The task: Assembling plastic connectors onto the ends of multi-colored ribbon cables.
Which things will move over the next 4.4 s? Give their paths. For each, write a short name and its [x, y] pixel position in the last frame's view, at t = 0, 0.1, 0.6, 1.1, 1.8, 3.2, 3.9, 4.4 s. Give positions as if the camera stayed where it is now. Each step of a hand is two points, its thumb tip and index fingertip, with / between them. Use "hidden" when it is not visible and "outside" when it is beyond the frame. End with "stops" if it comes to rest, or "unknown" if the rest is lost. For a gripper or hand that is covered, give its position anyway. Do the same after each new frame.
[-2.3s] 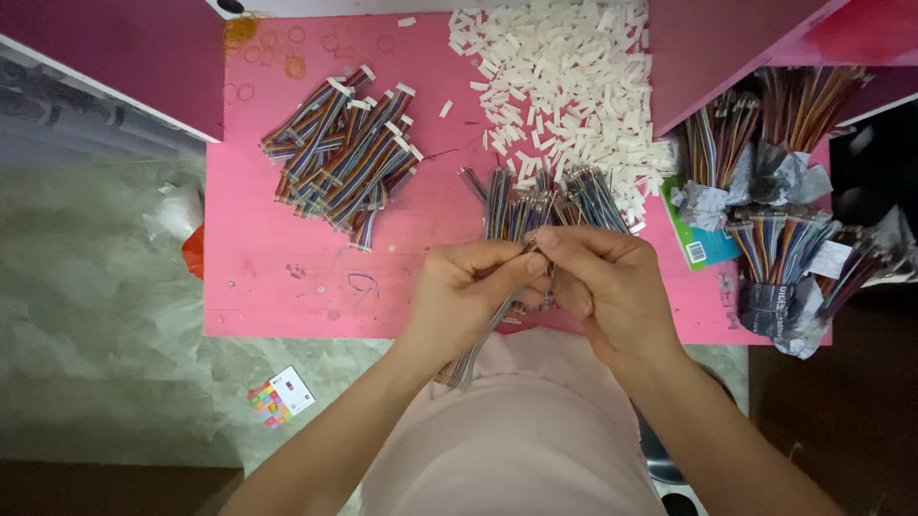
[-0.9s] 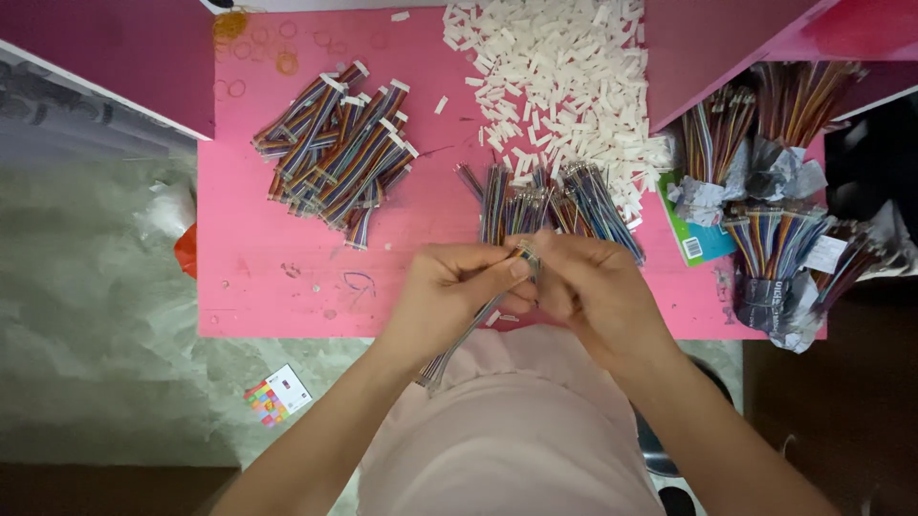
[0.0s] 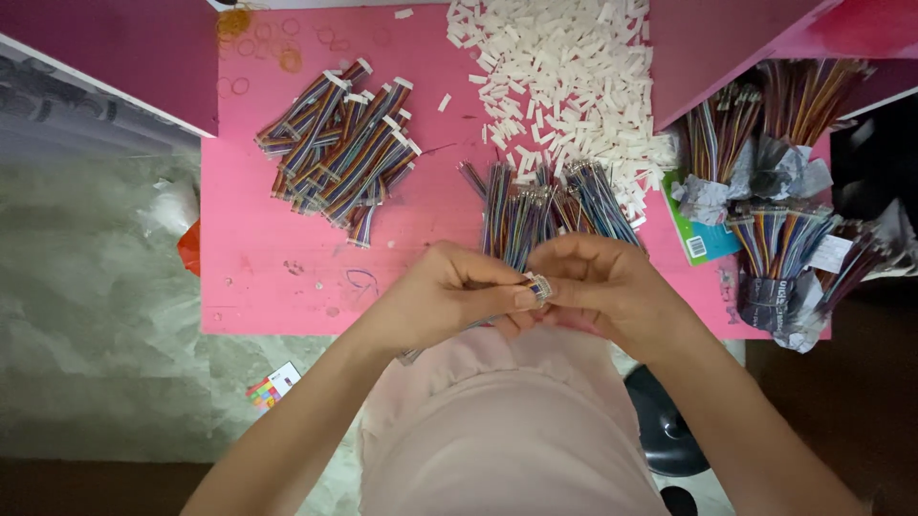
multi-colored ribbon cable: [470, 321] [470, 322] [448, 327] stops
white plastic connector: [531, 277] [532, 279] [538, 295] [535, 290] [536, 286] [524, 279] [532, 286] [536, 285]
left hand: [525, 294]/[538, 296] [527, 297]/[541, 297] [513, 311]/[516, 320] [512, 299]/[515, 310] [516, 303]/[514, 314] [514, 296]/[510, 309] [504, 291]/[510, 301] [501, 294]/[492, 309]

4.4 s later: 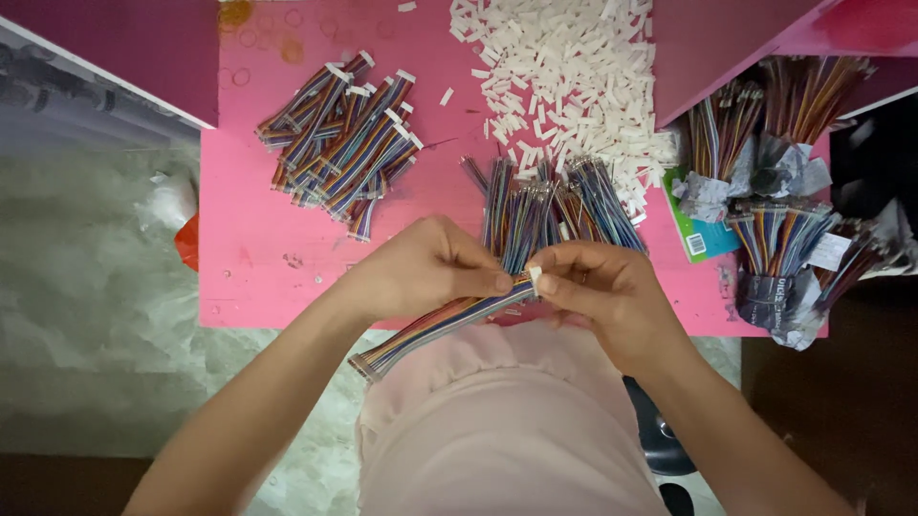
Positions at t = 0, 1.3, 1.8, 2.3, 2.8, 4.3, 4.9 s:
multi-colored ribbon cable: [445, 318] [495, 275] [495, 276] [493, 273] [348, 158] stops
white plastic connector: [536, 280] [524, 271] [529, 269] [516, 266] [333, 125] stops
multi-colored ribbon cable: hidden hidden hidden hidden hidden [498, 203] [469, 178]
left hand: [502, 287]/[493, 302] [510, 281]/[496, 294] [508, 290]/[500, 303] [500, 282]/[495, 292] [453, 279]/[456, 266] [481, 257]/[474, 253] [494, 239]/[510, 235]
right hand: [544, 278]/[535, 269] [532, 277]/[523, 266] [540, 273]/[532, 265] [526, 272]/[516, 259] [502, 321]/[496, 314] [500, 235]/[492, 268] [504, 266]/[502, 275]

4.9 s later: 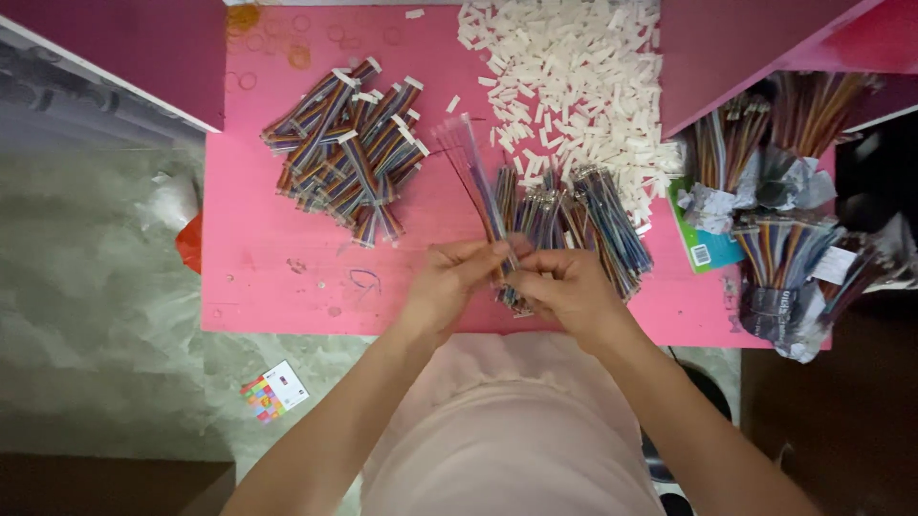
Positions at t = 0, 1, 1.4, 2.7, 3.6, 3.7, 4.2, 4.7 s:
multi-colored ribbon cable: [479, 189] [493, 309] [487, 305] [492, 314] [492, 314] [486, 316] [476, 307] [461, 328]
left hand: [503, 251]/[518, 247] [529, 266]/[534, 275] [528, 264]/[534, 269] [524, 266]/[532, 277] [528, 265]/[535, 278] [523, 259]/[535, 274] [515, 252]/[530, 257] [517, 288]/[530, 294]
right hand: [513, 278]/[510, 286] [557, 224]/[565, 271] [549, 232]/[532, 249] [561, 221]/[576, 278] [544, 223]/[524, 237] [545, 229]/[523, 240] [554, 226]/[520, 236] [549, 270]/[524, 237]

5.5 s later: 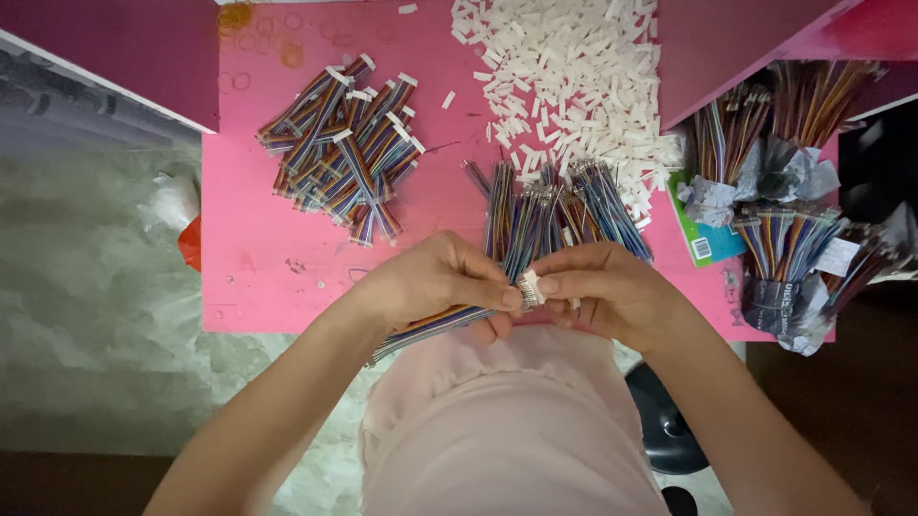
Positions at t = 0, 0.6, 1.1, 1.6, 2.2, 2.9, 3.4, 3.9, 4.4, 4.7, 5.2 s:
multi-colored ribbon cable: [445, 321] [445, 318] [444, 317] [444, 317] [445, 317] [501, 268] [491, 262] [334, 80] stops
white plastic connector: [532, 285] [532, 286] [530, 282] [525, 280] [516, 272] [527, 261] [512, 255] [350, 37] stops
multi-colored ribbon cable: hidden hidden hidden hidden hidden hidden hidden hidden [506, 203] [528, 174] [491, 176]
left hand: [511, 300]/[516, 308] [512, 299]/[512, 310] [510, 295]/[515, 308] [510, 296]/[511, 308] [514, 287]/[510, 303] [512, 276]/[501, 301] [499, 271]/[491, 277] [467, 225]/[458, 214] [501, 227]/[489, 230] [491, 241]/[484, 202] [513, 235]/[522, 251]
right hand: [549, 282]/[533, 277] [550, 285]/[535, 277] [548, 281]/[530, 275] [541, 281]/[528, 275] [526, 281]/[520, 276] [537, 264]/[529, 260] [526, 259]/[514, 256] [615, 194]/[598, 197] [509, 231]/[498, 263] [522, 250]/[514, 257] [520, 274]/[532, 294]

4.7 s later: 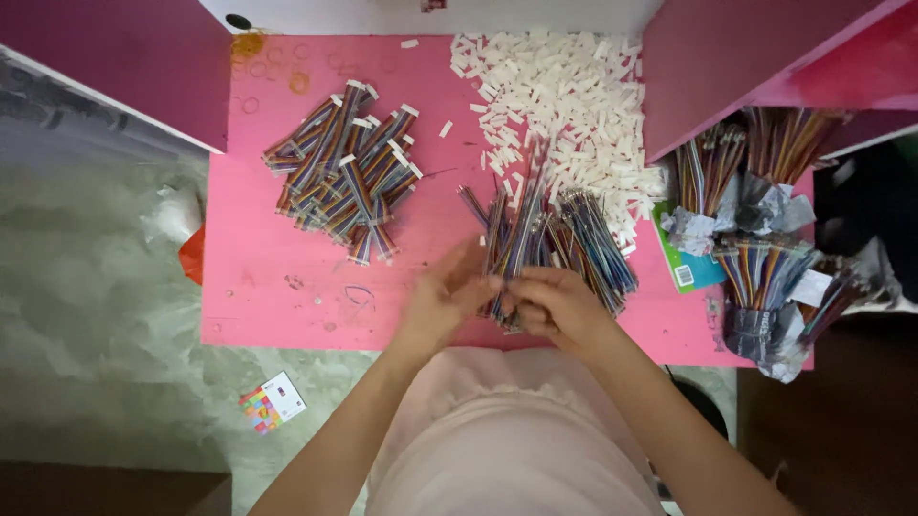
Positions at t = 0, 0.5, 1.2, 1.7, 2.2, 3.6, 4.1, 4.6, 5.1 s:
multi-colored ribbon cable: [525, 215] [489, 218] [497, 344] [500, 335] [493, 345] [478, 341] [480, 346] [476, 351] [465, 344]
left hand: [488, 279]/[482, 241] [509, 276]/[518, 290] [541, 280]/[547, 288] [539, 278]/[550, 275] [534, 284]/[540, 299] [521, 303]/[535, 307] [533, 314]/[541, 323] [536, 327]/[543, 332] [527, 324]/[530, 334]
right hand: [518, 286]/[510, 293] [515, 313]/[527, 333] [541, 249]/[514, 262] [552, 247]/[522, 260] [541, 258]/[518, 261] [554, 320]/[527, 290] [555, 297]/[524, 289] [559, 310]/[537, 306] [565, 306]/[548, 298]

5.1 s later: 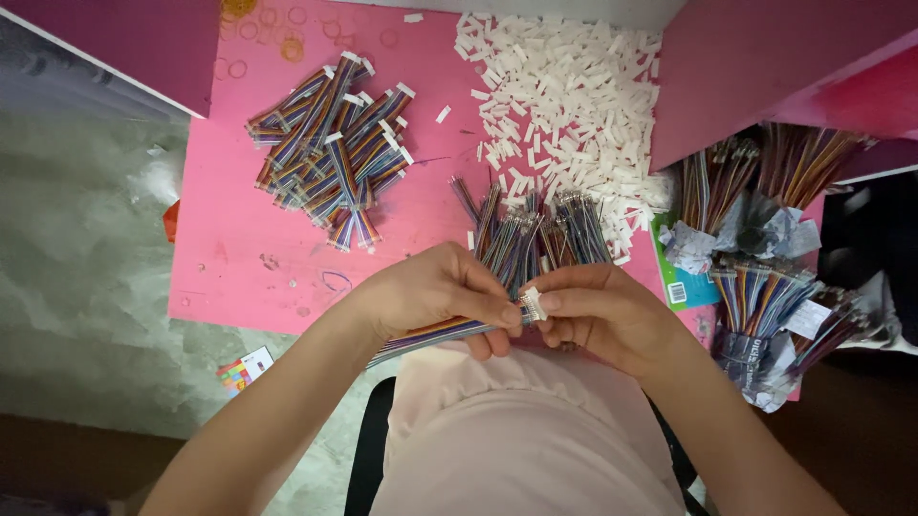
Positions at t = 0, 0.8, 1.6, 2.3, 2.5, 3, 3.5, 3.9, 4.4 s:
multi-colored ribbon cable: [445, 331] [444, 327] [447, 327] [493, 276] [490, 266] [324, 137] stops
white plastic connector: [534, 302] [527, 293] [521, 283] [521, 268] [518, 260] [349, 94] stops
handful of white connectors: hidden hidden hidden hidden hidden hidden [599, 119] [629, 125] [603, 161]
left hand: [510, 316]/[512, 326] [513, 310]/[510, 323] [511, 304]/[510, 316] [509, 284]/[499, 305] [494, 276]/[475, 298] [387, 179]/[379, 146] [444, 263]/[440, 256] [456, 288]/[445, 289] [454, 280]/[441, 272]
right hand: [551, 300]/[535, 291] [543, 295]/[528, 286] [532, 294]/[523, 286] [534, 273]/[521, 265] [535, 260]/[524, 253] [561, 168]/[571, 121] [595, 135]/[599, 111] [628, 101]/[620, 98] [619, 127]/[596, 105]

